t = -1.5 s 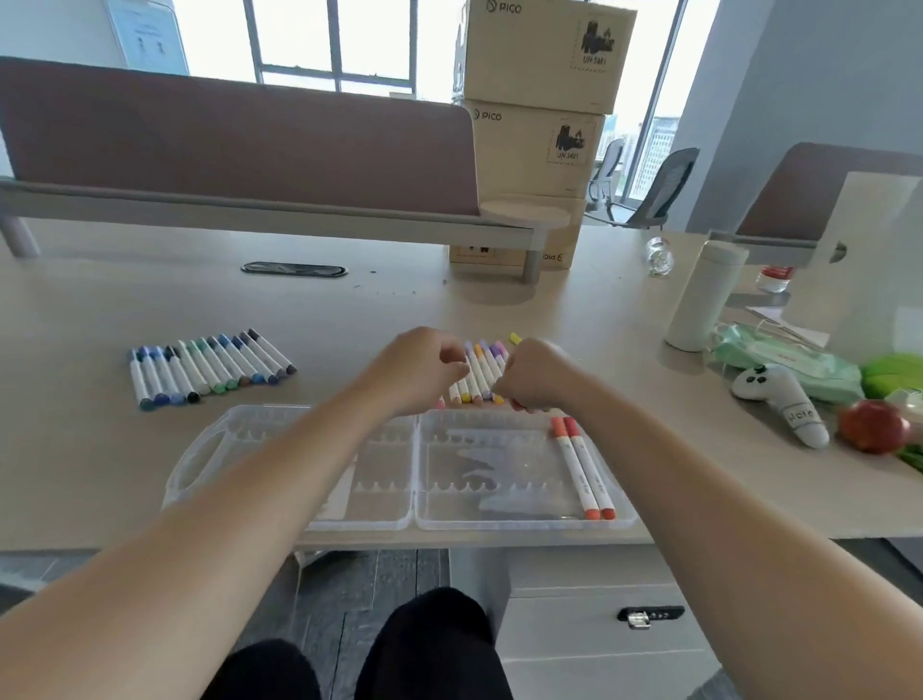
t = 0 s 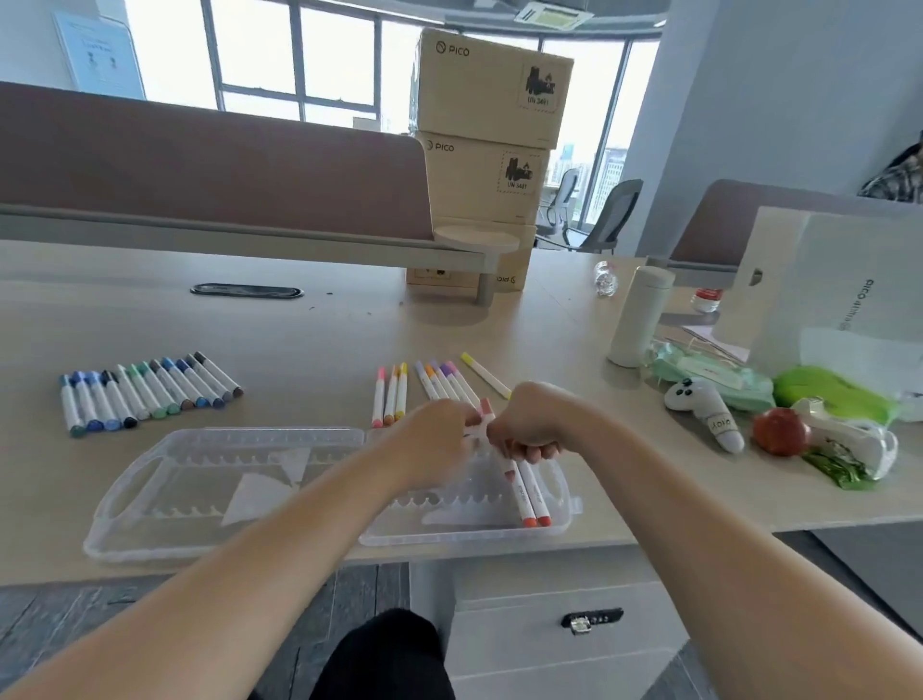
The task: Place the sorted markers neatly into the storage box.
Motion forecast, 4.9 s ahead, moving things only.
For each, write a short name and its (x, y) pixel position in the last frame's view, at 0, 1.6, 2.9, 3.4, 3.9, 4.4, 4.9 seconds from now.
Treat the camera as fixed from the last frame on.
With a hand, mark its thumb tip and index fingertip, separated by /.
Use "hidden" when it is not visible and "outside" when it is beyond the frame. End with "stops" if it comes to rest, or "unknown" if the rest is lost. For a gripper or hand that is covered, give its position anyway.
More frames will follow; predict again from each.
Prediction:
brown-capped marker: (499, 440) (510, 494) stops
coral pink-capped marker: (379, 397) (379, 397) (488, 454) (489, 482) (493, 493) stops
left hand: (475, 436)/(484, 426) (374, 367)/(385, 381) (467, 444)/(467, 435) (502, 483)/(493, 449) (491, 469)/(483, 451) (447, 383)/(443, 394) (442, 383)/(443, 397)
right hand: (508, 437)/(518, 453) (428, 402)/(433, 400) (490, 445)/(504, 458) (503, 464)/(515, 475) (490, 458)/(507, 465) (480, 384)/(480, 383) (473, 376)/(479, 378)

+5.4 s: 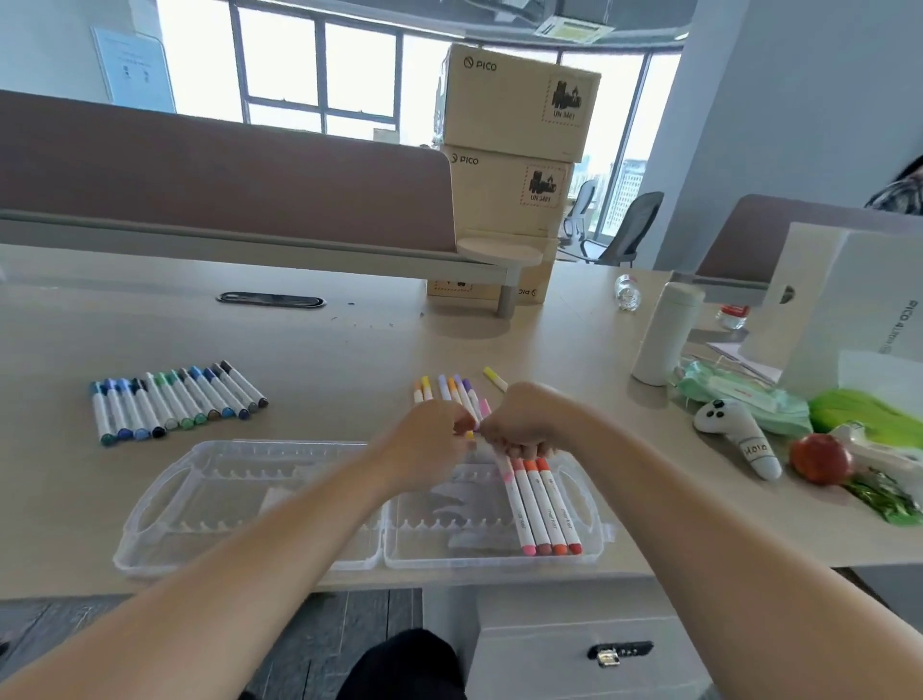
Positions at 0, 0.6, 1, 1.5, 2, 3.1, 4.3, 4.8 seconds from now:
light pink-capped marker: (493, 437) (507, 502) (506, 501) (508, 514) stops
purple-capped marker: (475, 398) (475, 398) (475, 398) (475, 398) (479, 407) (493, 498) (494, 514) (494, 514)
left hand: (469, 438)/(462, 442) (514, 509)/(499, 460) (519, 523)/(486, 483) (490, 437)/(476, 443) (452, 405)/(458, 416) (501, 503)/(500, 456) (436, 391)/(436, 404) (431, 406)/(433, 421)
right hand: (499, 432)/(507, 439) (500, 489)/(526, 499) (501, 487)/(525, 503) (512, 437)/(516, 449) (480, 393)/(488, 407) (501, 474)/(523, 497) (482, 398)/(484, 414) (481, 400)/(486, 412)

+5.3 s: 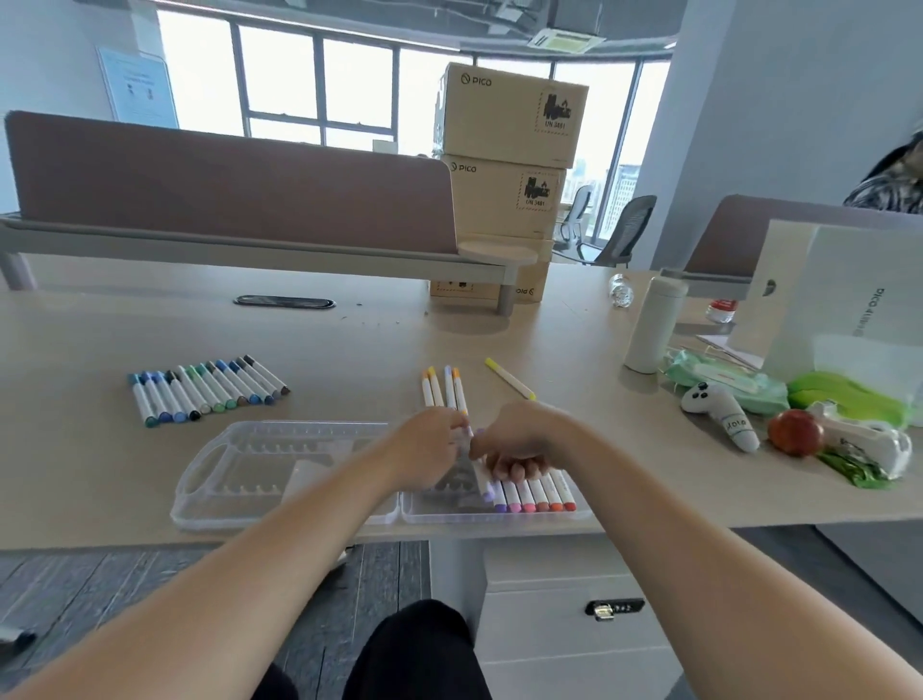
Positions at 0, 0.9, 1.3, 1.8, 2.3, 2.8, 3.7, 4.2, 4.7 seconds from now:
lavender-capped marker: (480, 469) (482, 478) (485, 488) stops
pale periwinkle-capped marker: (450, 388) (450, 388) (450, 388) (448, 390) (458, 402) (467, 475) (470, 478) (472, 489) (472, 489)
left hand: (455, 437)/(467, 421) (494, 476)/(475, 455) (439, 396)/(440, 408) (418, 378)/(423, 388) (433, 404)/(433, 415) (442, 455)/(457, 457) (477, 464)/(467, 430) (406, 383)/(405, 393) (408, 389)/(409, 401)
right hand: (481, 454)/(499, 465) (487, 465)/(507, 469) (470, 408)/(479, 409) (453, 399)/(452, 403) (465, 409)/(471, 424) (455, 459)/(483, 481) (482, 450)/(493, 458) (428, 395)/(440, 398) (436, 384)/(441, 390)

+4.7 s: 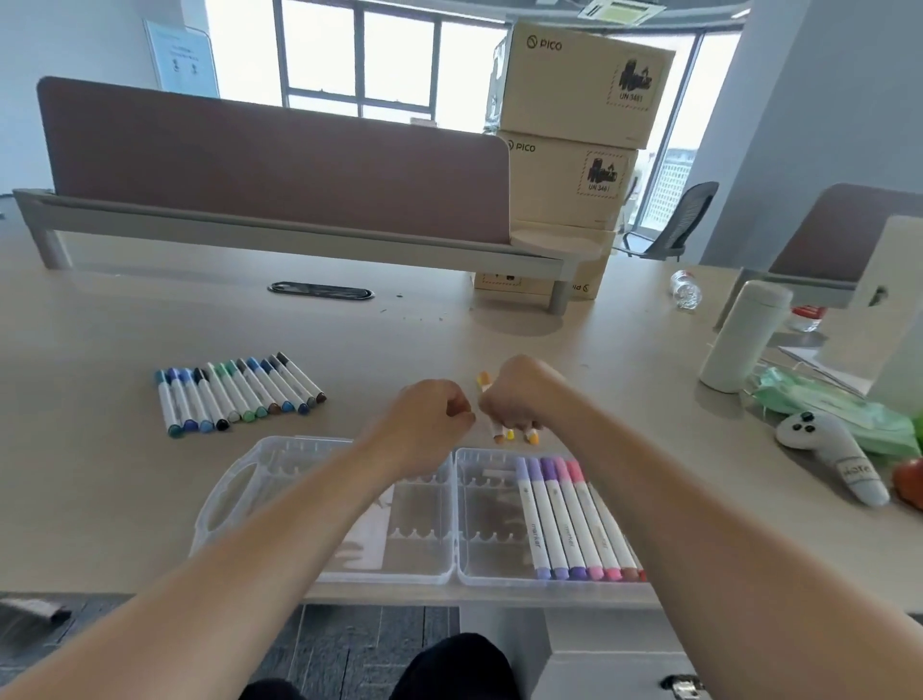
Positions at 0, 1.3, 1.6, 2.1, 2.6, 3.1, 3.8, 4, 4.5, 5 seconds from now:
ochre-capped marker: (495, 416) (512, 519) (509, 527) stops
orange-capped marker: (529, 432) (529, 432) (529, 432) (533, 405) (526, 505) (506, 529) (496, 522) stops
golden yellow-capped marker: (496, 404) (496, 404) (496, 404) (496, 404) (496, 404) (496, 404) (496, 404) (496, 404) (496, 423) (486, 512)
left hand: (464, 410)/(464, 423) (540, 514)/(526, 488) (505, 423)/(510, 427) (493, 402)/(500, 410) (474, 453)/(490, 442) (522, 534)/(499, 512) (490, 427)/(493, 425) (491, 403)/(495, 408) (463, 411)/(471, 407) (462, 486)/(480, 458)
right hand: (494, 402)/(501, 411) (533, 501)/(563, 518) (538, 419)/(530, 420) (523, 409)/(536, 418) (523, 488)/(545, 517) (513, 513)/(547, 538) (511, 438)/(532, 452) (492, 406)/(526, 415) (496, 419)/(508, 436) (495, 493)/(522, 529)

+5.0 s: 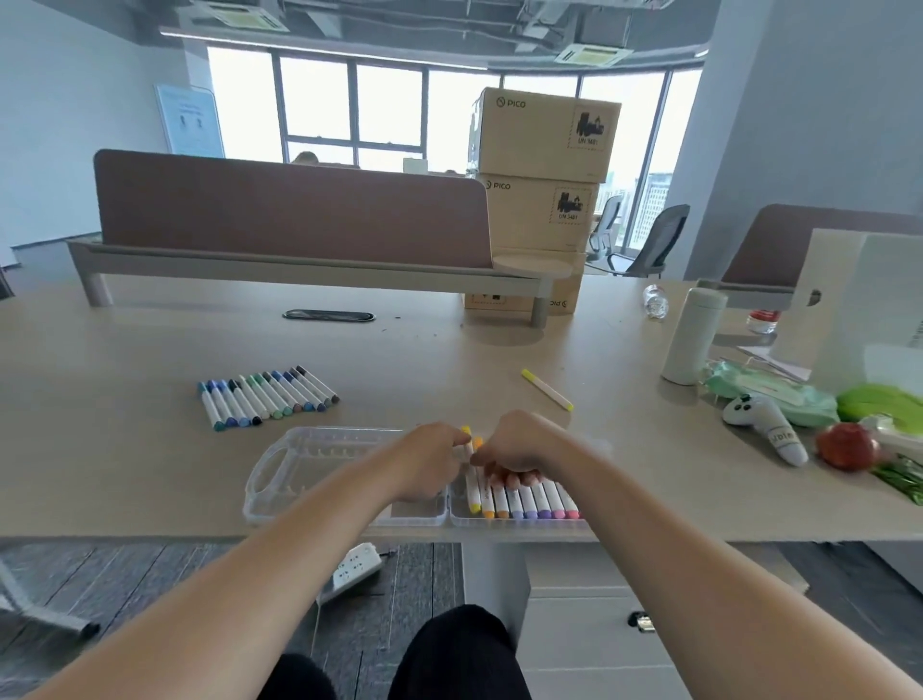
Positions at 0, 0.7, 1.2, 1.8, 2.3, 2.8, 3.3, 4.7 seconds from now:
golden yellow-capped marker: (472, 473) (472, 484) (378, 471) stops
lemon yellow-capped marker: (547, 390) (547, 390) (547, 390) (543, 386) (488, 423) (460, 477) (436, 477) (365, 473)
left hand: (452, 454)/(466, 435) (485, 494)/(473, 458) (528, 396)/(521, 402) (524, 384)/(520, 392) (460, 403)/(467, 403) (456, 457)/(459, 442) (441, 483)/(433, 434) (254, 375)/(265, 384)
right hand: (478, 459)/(498, 480) (485, 471)/(501, 479) (545, 398)/(556, 403) (548, 392)/(553, 393) (491, 421)/(500, 430) (459, 456)/(483, 472) (428, 463)/(455, 472) (320, 386)/(313, 386)

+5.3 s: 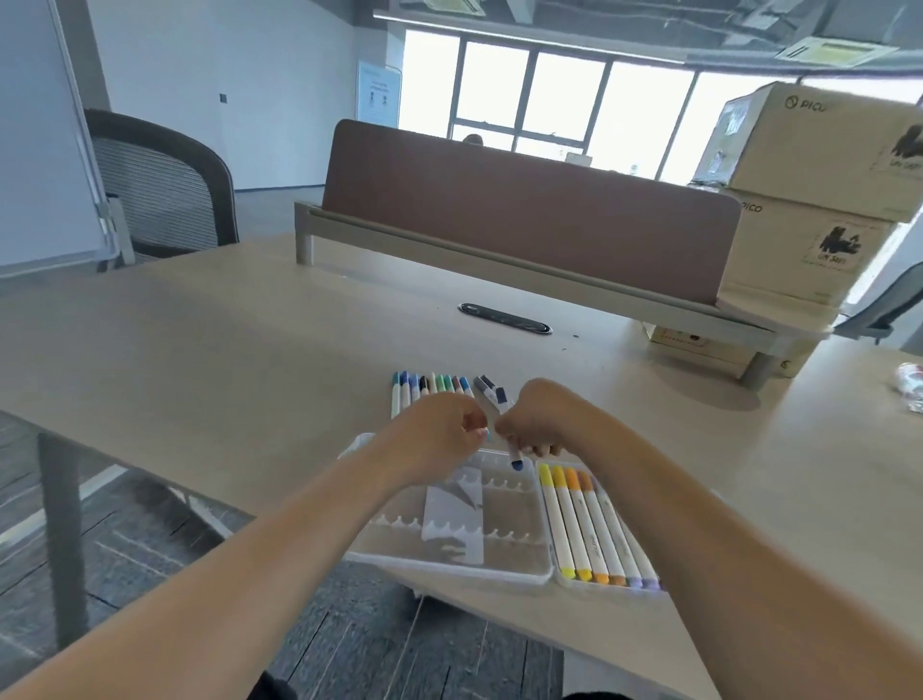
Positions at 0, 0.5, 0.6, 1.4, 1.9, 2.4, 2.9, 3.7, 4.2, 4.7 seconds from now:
navy-capped marker: (499, 424) (534, 512) (535, 513) (537, 514) (537, 521) (536, 541) stops
blue-capped marker: (405, 393) (405, 393) (405, 393) (405, 393) (405, 393) (405, 393) (405, 393) (425, 403) (521, 502) (516, 517)
left hand: (478, 424)/(483, 433) (529, 513)/(538, 477) (543, 528)/(537, 464) (552, 552)/(537, 458) (552, 544)/(538, 472) (528, 493)/(514, 442) (386, 387)/(378, 403) (380, 395)/(379, 408) (490, 481)/(508, 463) (545, 540)/(533, 487)
right hand: (510, 433)/(523, 443) (539, 509)/(552, 529) (543, 508)/(565, 529) (542, 510)/(564, 530) (538, 501)/(557, 525) (532, 492)/(548, 515) (433, 397)/(437, 399) (423, 397)/(431, 402) (516, 499)/(542, 535) (526, 509)/(550, 530)

